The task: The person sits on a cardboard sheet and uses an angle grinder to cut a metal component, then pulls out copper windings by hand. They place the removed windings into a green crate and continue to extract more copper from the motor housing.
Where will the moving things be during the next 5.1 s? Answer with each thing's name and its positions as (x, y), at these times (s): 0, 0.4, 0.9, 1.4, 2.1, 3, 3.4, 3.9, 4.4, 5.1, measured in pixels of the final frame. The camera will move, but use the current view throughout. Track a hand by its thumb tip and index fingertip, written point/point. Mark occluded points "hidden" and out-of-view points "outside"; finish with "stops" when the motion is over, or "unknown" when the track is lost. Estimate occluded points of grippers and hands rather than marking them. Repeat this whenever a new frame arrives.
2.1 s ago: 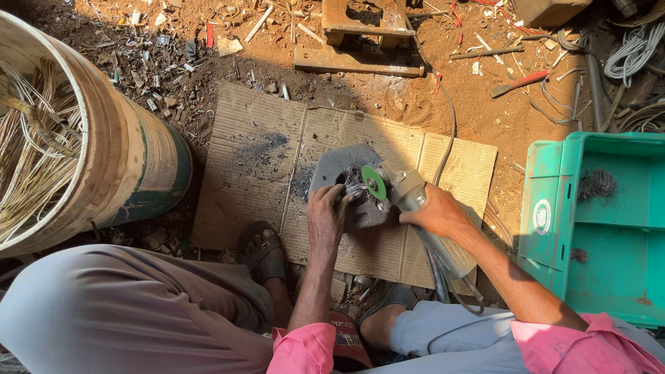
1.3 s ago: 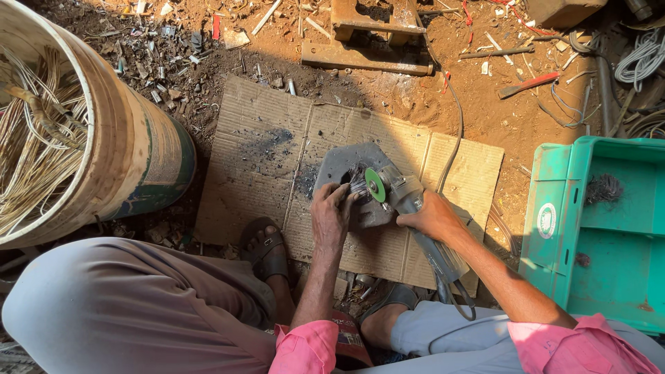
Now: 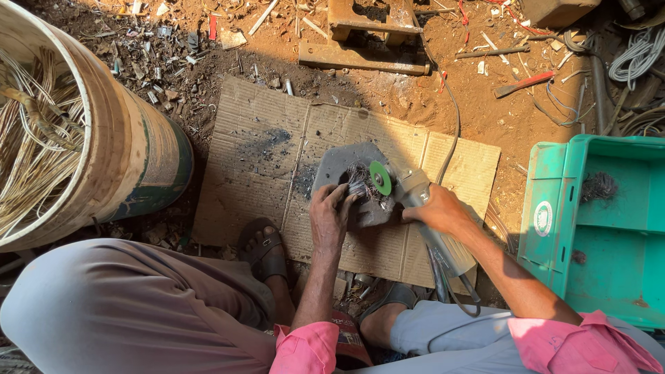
angle grinder with green disc: (420, 208) (431, 204) (481, 194) (522, 201) (510, 210) (485, 211) (479, 213) stops
motor armature with copper windings: (357, 187) (350, 193) (362, 189) (362, 189) (362, 189) (353, 189) (354, 190) (371, 192) (377, 175) (399, 167)
left hand: (354, 197)/(344, 185) (352, 206)/(339, 182) (461, 246)/(468, 225) (493, 263)/(507, 246) (486, 280)/(497, 263) (353, 204)/(341, 181) (359, 202)/(338, 190) (360, 177)/(360, 196) (340, 168)/(352, 173) (326, 171)/(327, 170)
right hand: (405, 217)/(418, 203) (413, 210)/(421, 193) (467, 183)/(462, 184) (500, 189)/(496, 189) (490, 207)/(498, 196) (469, 211)/(494, 206) (475, 196)/(490, 192) (372, 215)/(370, 183) (380, 184)/(388, 158) (398, 174)/(412, 162)

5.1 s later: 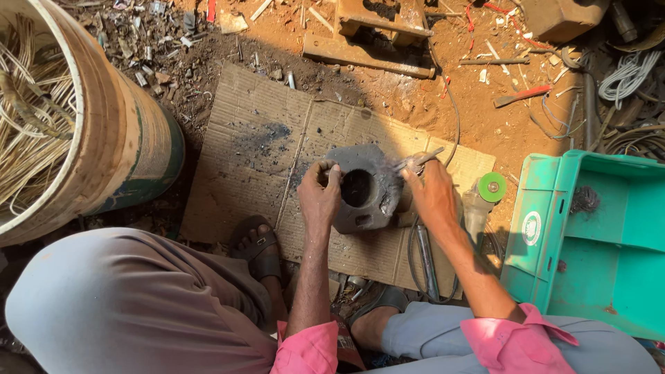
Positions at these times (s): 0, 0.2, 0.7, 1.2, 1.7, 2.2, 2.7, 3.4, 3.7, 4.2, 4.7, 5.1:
motor armature with copper windings: (409, 164) (418, 158) (411, 165) (413, 165) (418, 159) (414, 163) (411, 166) (409, 167) (413, 165) (412, 164) (386, 184) (369, 176)
left hand: (335, 163)/(334, 162) (334, 166)/(333, 164) (333, 165)/(331, 162) (331, 169)/(329, 167) (331, 168)/(328, 166) (338, 172)/(331, 164) (358, 184)/(350, 166) (353, 182)/(345, 167) (351, 182)/(343, 166) (357, 177)/(350, 164) (380, 168)/(376, 170) (352, 157)/(358, 162)
right hand: (405, 171)/(419, 159) (408, 168)/(424, 156) (401, 172)/(417, 160) (406, 175)/(421, 161) (405, 173)/(420, 156) (403, 175)/(417, 157) (399, 175)/(414, 161) (404, 174)/(420, 159) (407, 174)/(424, 157) (401, 174)/(414, 167) (376, 188)/(391, 172) (407, 187)/(409, 175)

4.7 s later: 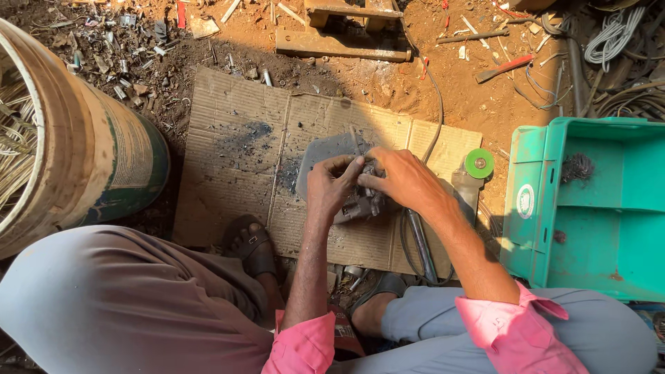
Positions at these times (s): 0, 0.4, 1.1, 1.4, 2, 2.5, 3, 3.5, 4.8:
motor armature with copper windings: (368, 175) (353, 168) (359, 166) (362, 165) (362, 166) (362, 169) (367, 166) (350, 165) (334, 174)
left hand: (362, 159)/(360, 162) (335, 151)/(342, 155) (340, 150)/(345, 151) (343, 150)/(351, 149) (341, 149)/(353, 150) (343, 152)/(352, 152) (347, 152)/(357, 153) (330, 147)/(338, 149) (313, 148)/(326, 157)
right hand: (361, 180)/(375, 162) (390, 175)/(392, 164) (372, 183)/(380, 163) (382, 176)/(384, 157) (386, 180)/(377, 167) (376, 181)/(378, 163) (391, 182)/(396, 173) (387, 176)/(385, 168) (360, 198)/(366, 191)

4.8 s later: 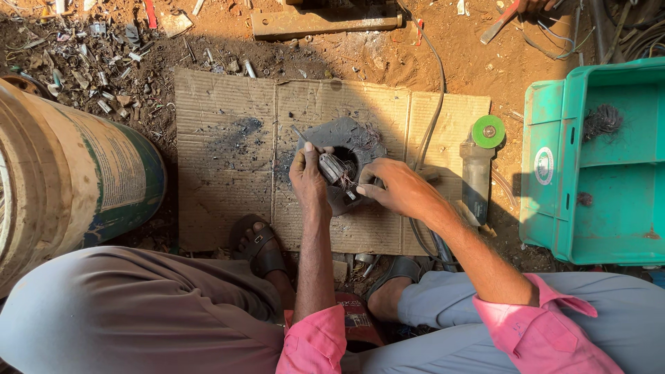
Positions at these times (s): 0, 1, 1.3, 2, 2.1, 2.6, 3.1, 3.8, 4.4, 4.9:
motor armature with copper windings: (332, 168) (310, 163) (322, 155) (322, 151) (330, 151) (340, 163) (343, 166) (339, 163) (330, 164) (335, 166)
left hand: (308, 144)/(322, 152) (282, 146)/(297, 150) (295, 134)/(311, 139) (299, 130)/(314, 137) (305, 132)/(319, 136) (316, 144)/(331, 145) (320, 145)/(335, 146) (315, 145)/(331, 149) (305, 147)/(319, 149) (309, 148)/(326, 152)
right hand: (360, 191)/(366, 182) (356, 212)/(363, 215) (454, 154)/(459, 145) (641, 160)/(648, 172) (594, 142)/(595, 136) (379, 198)/(377, 173) (373, 193)/(373, 173) (362, 199)/(364, 211) (377, 189)/(367, 191) (359, 200)/(360, 220)

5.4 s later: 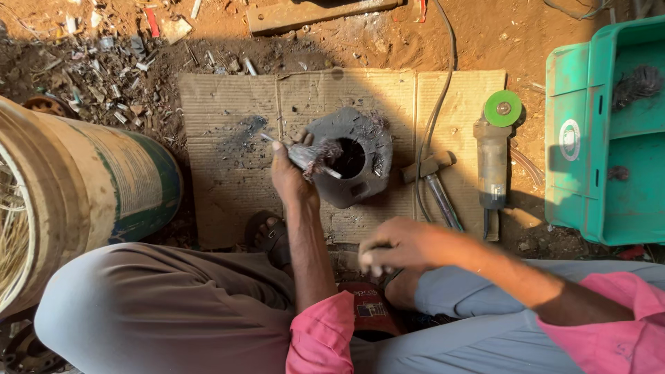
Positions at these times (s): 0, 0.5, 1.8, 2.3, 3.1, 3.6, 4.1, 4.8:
motor armature with copper windings: (306, 157) (340, 156) (365, 158) (356, 155) (341, 154) (342, 157) (342, 163) (354, 165)
left hand: (273, 147)/(291, 145) (313, 133)/(333, 137) (334, 135)/(351, 140) (322, 136)/(341, 137) (306, 149)/(325, 143) (307, 146)/(328, 145) (311, 147)/(331, 147) (322, 148)/(343, 145)
right hand: (369, 259)/(373, 267) (606, 141)/(617, 129) (373, 179)/(367, 144) (372, 181)/(370, 125) (358, 179)/(358, 133) (369, 164)/(370, 157) (370, 181)/(375, 173) (373, 186)/(385, 174)

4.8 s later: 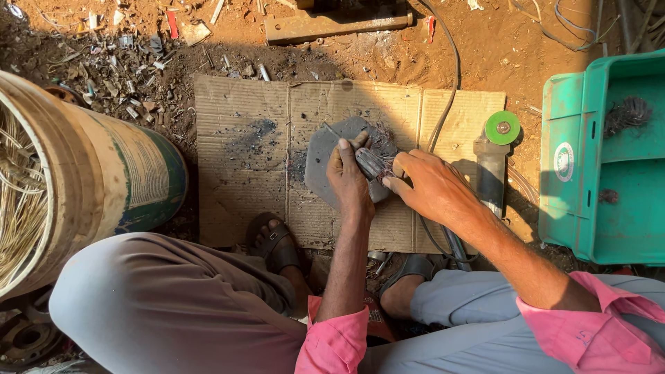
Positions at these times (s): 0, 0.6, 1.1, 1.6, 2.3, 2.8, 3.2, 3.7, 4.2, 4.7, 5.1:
motor armature with copper windings: (369, 162) (363, 172) (340, 167) (335, 165) (361, 159) (370, 162) (388, 148) (405, 136) (400, 140) (397, 145) (395, 151)
left hand: (340, 142)/(360, 141) (340, 145)/(356, 153) (309, 146)/(324, 149) (308, 142)/(325, 144) (334, 147)/(351, 145) (347, 154)/(362, 150) (359, 152)/(380, 160) (303, 163)/(296, 164) stops
right hand: (388, 183)/(401, 173) (381, 191)/(389, 193) (424, 193)/(438, 197) (663, 149)/outside (429, 179)/(419, 114) (375, 196)/(374, 146) (377, 168)/(387, 137) (395, 152)/(414, 114) (388, 154)/(404, 119) (389, 161)/(404, 132) (386, 164)/(399, 133)

